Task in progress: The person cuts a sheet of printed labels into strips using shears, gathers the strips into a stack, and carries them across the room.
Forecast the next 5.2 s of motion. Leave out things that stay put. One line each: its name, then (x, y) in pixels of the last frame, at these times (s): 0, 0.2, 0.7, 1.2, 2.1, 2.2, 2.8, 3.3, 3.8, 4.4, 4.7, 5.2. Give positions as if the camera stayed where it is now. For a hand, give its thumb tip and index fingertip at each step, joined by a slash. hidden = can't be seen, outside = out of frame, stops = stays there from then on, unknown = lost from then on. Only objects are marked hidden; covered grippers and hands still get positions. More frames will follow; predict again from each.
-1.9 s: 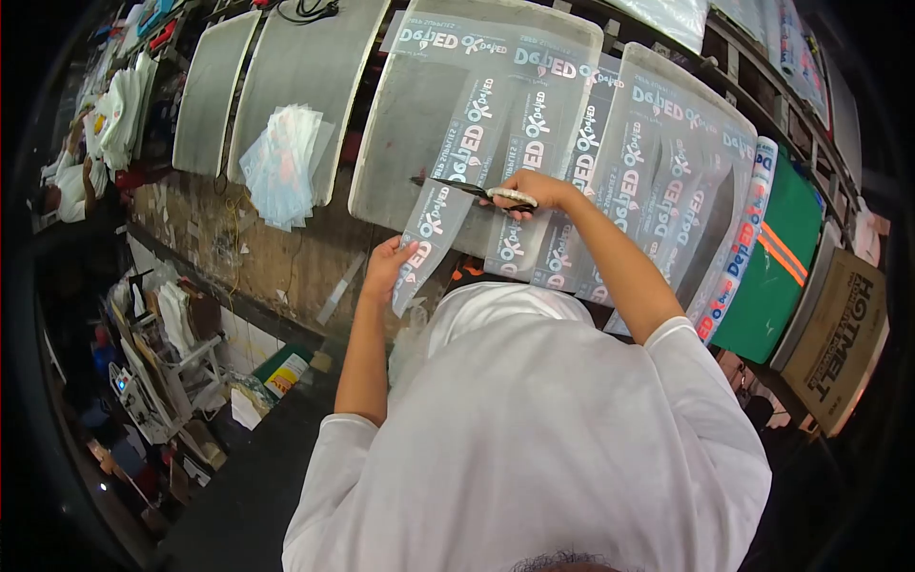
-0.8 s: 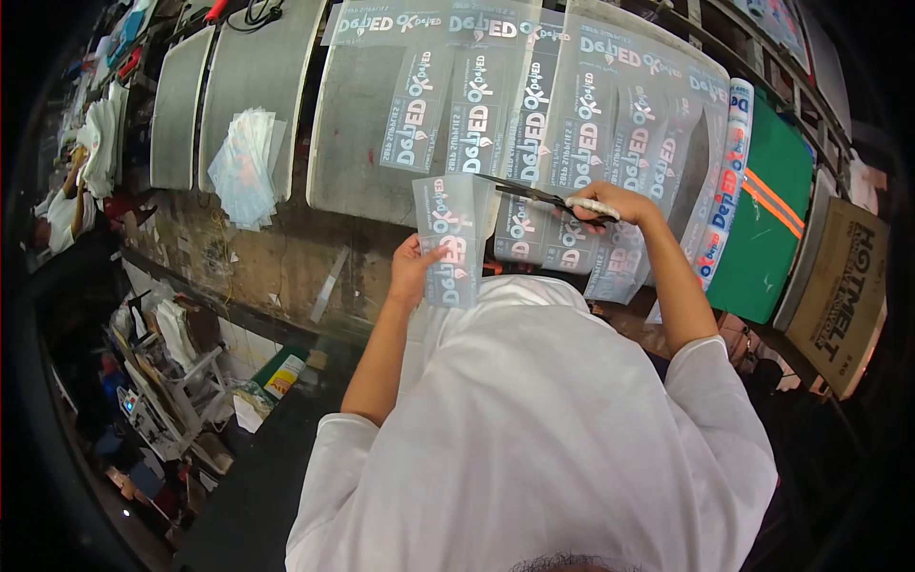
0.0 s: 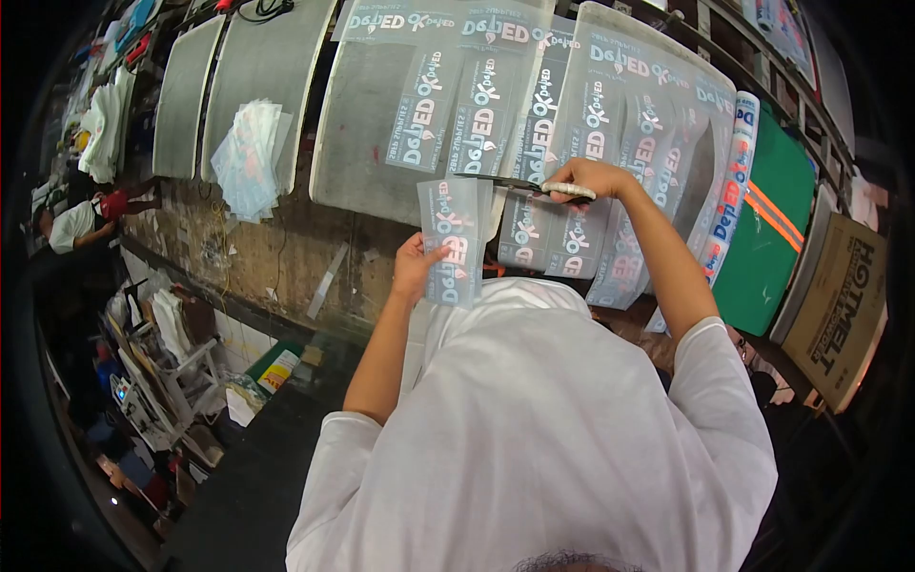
black shears with white-wrapped handle: (535, 187) (520, 183) (500, 182) (462, 172) (586, 111) (594, 116) (597, 107) (588, 90) (578, 66) (548, 62) (542, 56) (513, 44)
translucent printed label strips: (450, 243) (443, 241) (433, 238) (308, 197) (241, 152) (241, 152) (252, 147) hidden hidden hidden hidden hidden
left hand: (449, 244)/(445, 235) (441, 244)/(436, 235) (428, 243)/(424, 226) (312, 210)/(296, 192) (341, 157)/(327, 155) (332, 162)/(319, 161) (247, 142)/(224, 149) (416, 132)/(370, 130) (488, 141)/(473, 107) (493, 123)/(475, 64) stops
right hand: (553, 198)/(550, 198) (535, 192)/(537, 198) (515, 192)/(514, 197) (479, 179)/(470, 183) (603, 130)/(598, 133) (610, 130)/(607, 135) (610, 116)/(602, 125) (602, 95)/(593, 106) (596, 73)/(591, 81) (572, 72)/(572, 80) (564, 62)/(570, 71) (529, 47)/(531, 56)

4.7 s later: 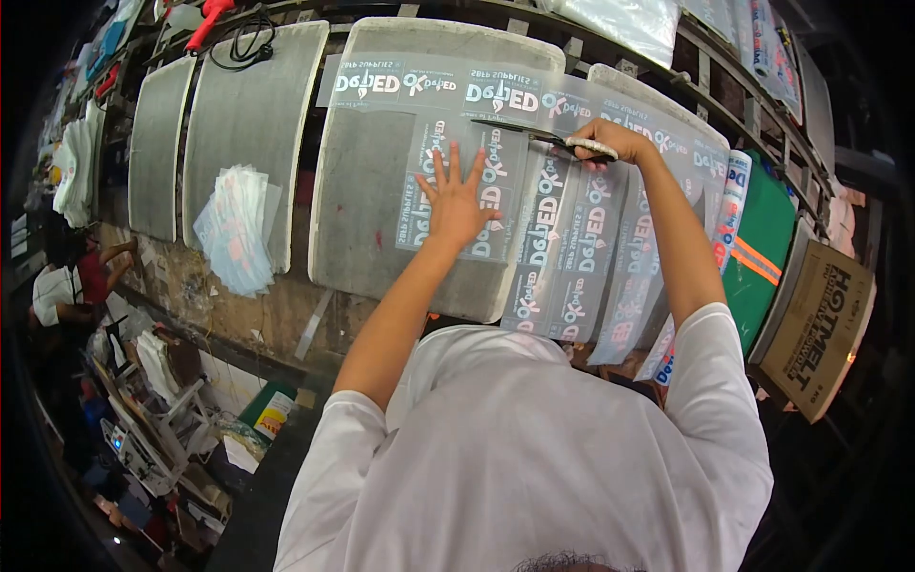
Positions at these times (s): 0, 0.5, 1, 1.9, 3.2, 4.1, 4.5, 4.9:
black shears with white-wrapped handle: (553, 139) (525, 125) (519, 134) (513, 120) (537, 126) (654, 318) (649, 320) (623, 324)
translucent printed label strips: (427, 183) (427, 183) (427, 183) (427, 183) (426, 163) (497, 194) (504, 210) (519, 205)
left hand: (497, 211)/(483, 147) (497, 211)/(482, 146) (496, 212)/(474, 148) (495, 210)/(452, 153) (443, 160)/(392, 153) (507, 198)/(457, 193) (515, 209)/(456, 203) (515, 208)/(482, 194)
right hand: (576, 147)/(582, 157) (543, 131)/(542, 137) (533, 141)/(540, 153) (527, 125)/(522, 134) (560, 148)/(556, 154) (656, 345)/(654, 323) (650, 347)/(649, 328) (623, 351)/(623, 330)

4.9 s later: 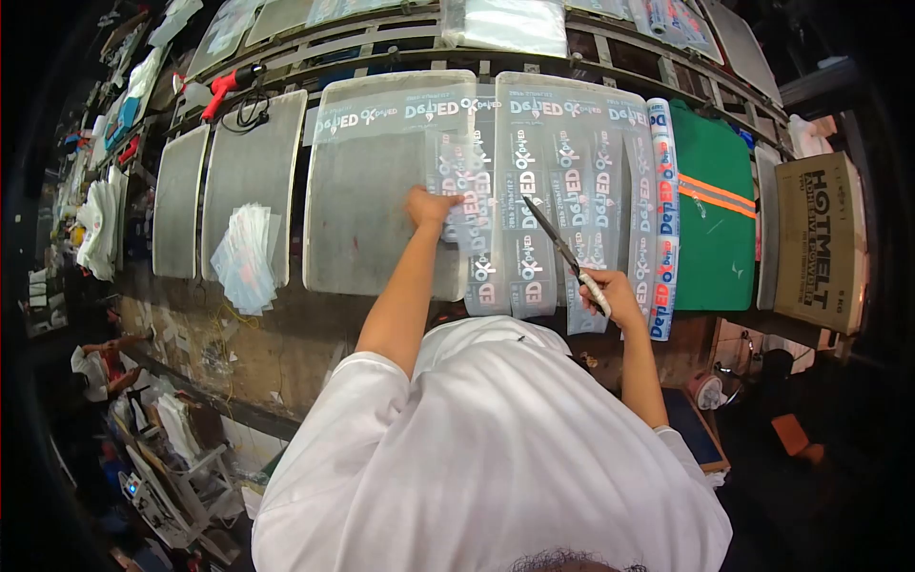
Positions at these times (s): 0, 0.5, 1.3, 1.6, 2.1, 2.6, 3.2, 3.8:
black shears with white-wrapped handle: (572, 260) (535, 270) (467, 299) (468, 300) (429, 288) (463, 290) (501, 317) (527, 306)
translucent printed label strips: (457, 189) (308, 240) (211, 267) (212, 269) (206, 278) hidden hidden hidden
left hand: (457, 194)/(431, 191) (308, 232)/(304, 225) (257, 259)/(217, 257) (260, 261)/(224, 251) (393, 302)/(401, 286) (470, 278)/(477, 280) (513, 303)/(515, 303) (543, 295)/(542, 305)
right hand: (580, 286)/(576, 269) (535, 293)/(537, 285) (469, 319)/(474, 312) (467, 320)/(476, 311) (436, 316)/(436, 294) (523, 321)/(523, 318) (621, 332)/(625, 330) (624, 334)/(627, 331)

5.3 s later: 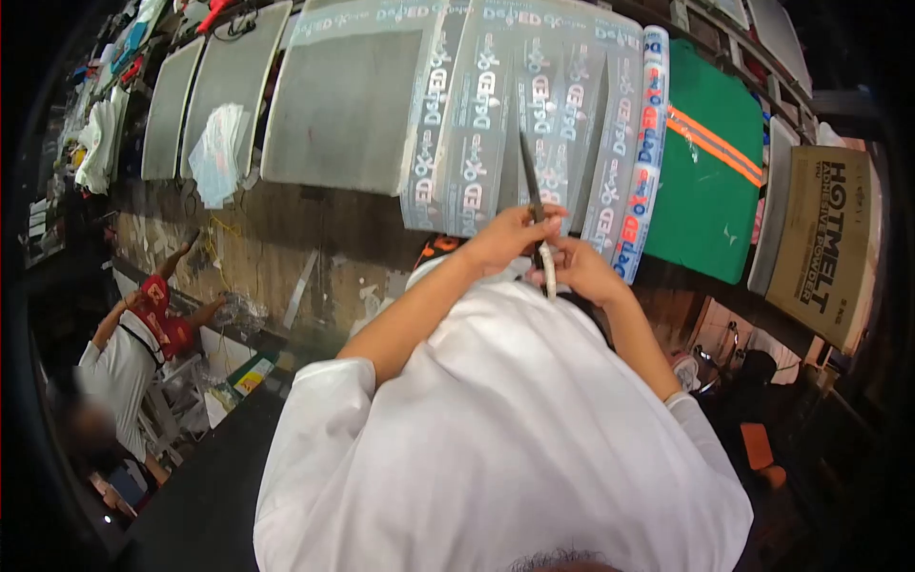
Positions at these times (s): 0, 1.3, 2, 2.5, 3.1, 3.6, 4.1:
black shears with white-wrapped handle: (539, 217) (486, 131) (478, 125) (465, 120) (449, 122) (444, 109) (593, 127)
translucent printed label strips: (425, 179) (400, 174) (397, 174) (389, 176) (388, 173) (402, 186) (460, 149)
left hand: (553, 217)/(563, 215) (400, 208)/(399, 191) (398, 207)/(396, 191) (393, 208)/(391, 191) (387, 207)/(385, 188) (397, 211)/(396, 199) (441, 176)/(439, 138)
right hand: (538, 278)/(530, 244) (505, 136)/(508, 147) (493, 131)/(509, 140) (481, 126)/(490, 134) (459, 124)/(463, 133) (456, 110)/(467, 124) (611, 149)/(589, 147)

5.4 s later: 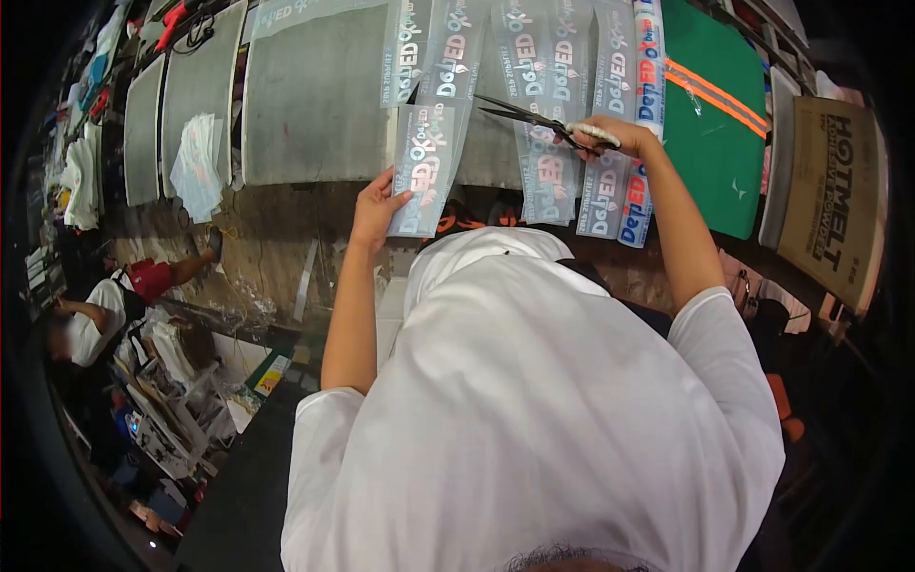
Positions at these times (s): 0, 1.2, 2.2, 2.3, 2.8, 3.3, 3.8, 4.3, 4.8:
black shears with white-wrapped handle: (558, 127) (521, 111) (497, 109) (491, 106) (495, 95) (558, 128) (470, 161) (503, 261) (515, 341)
translucent printed label strips: (422, 172) (427, 180) (433, 180) (436, 185) (407, 210) (222, 183) (165, 183) (175, 173) (169, 180)
left hand: (410, 191)/(404, 165) (426, 204)/(428, 191) (430, 207)/(432, 196) (431, 210)/(433, 196) (401, 208)/(403, 201) (245, 162)/(230, 145) (177, 171)/(169, 171) (196, 184)/(186, 180) (315, 152)/(319, 148)
right hand: (571, 133)/(560, 139) (538, 115)/(541, 124) (521, 116)/(514, 122) (513, 108)/(509, 119) (511, 100)/(505, 108) (571, 147)/(555, 141) (475, 183)/(477, 176) (488, 294)/(500, 269) (503, 343)/(510, 320)

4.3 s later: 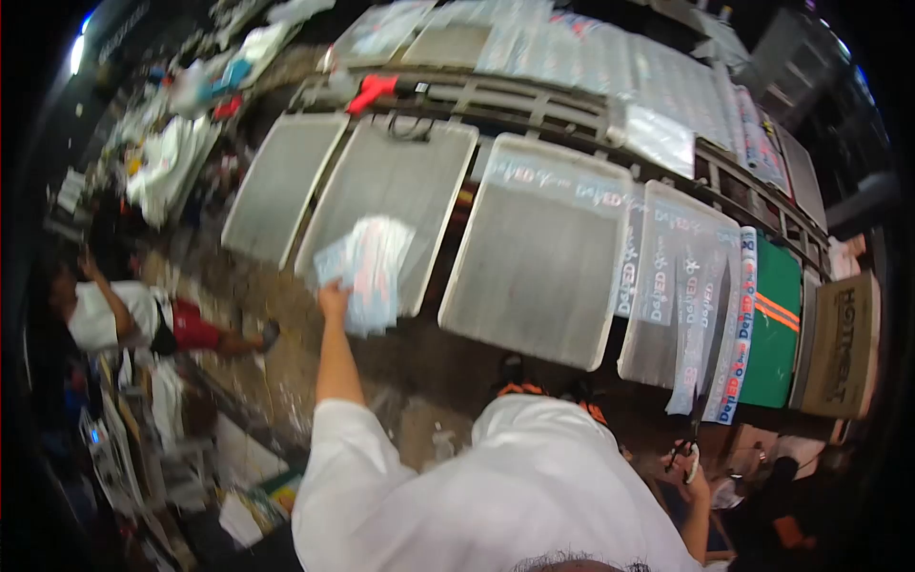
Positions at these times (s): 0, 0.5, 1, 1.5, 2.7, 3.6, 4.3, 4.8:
black shears with white-wrapped handle: (693, 432) (680, 487) (722, 473) (754, 450) (734, 333) (724, 335) (713, 332) (745, 329)
translucent printed label strips: (355, 265) (425, 286) hidden hidden hidden hidden hidden hidden
left hand: (352, 286)/(339, 274) (577, 335)/(575, 331) (669, 403)/(658, 406) (678, 391)/(673, 394) (673, 384)/(669, 377) (669, 387)/(664, 378) (671, 388)/(665, 377) (665, 398)/(654, 390)
right hand: (691, 451)/(680, 440) (679, 487)/(671, 476) (720, 484)/(715, 479) (758, 466)/(744, 458) (746, 335)/(735, 339) (736, 342)/(727, 342) (726, 337)/(715, 340) (757, 335)/(743, 335)

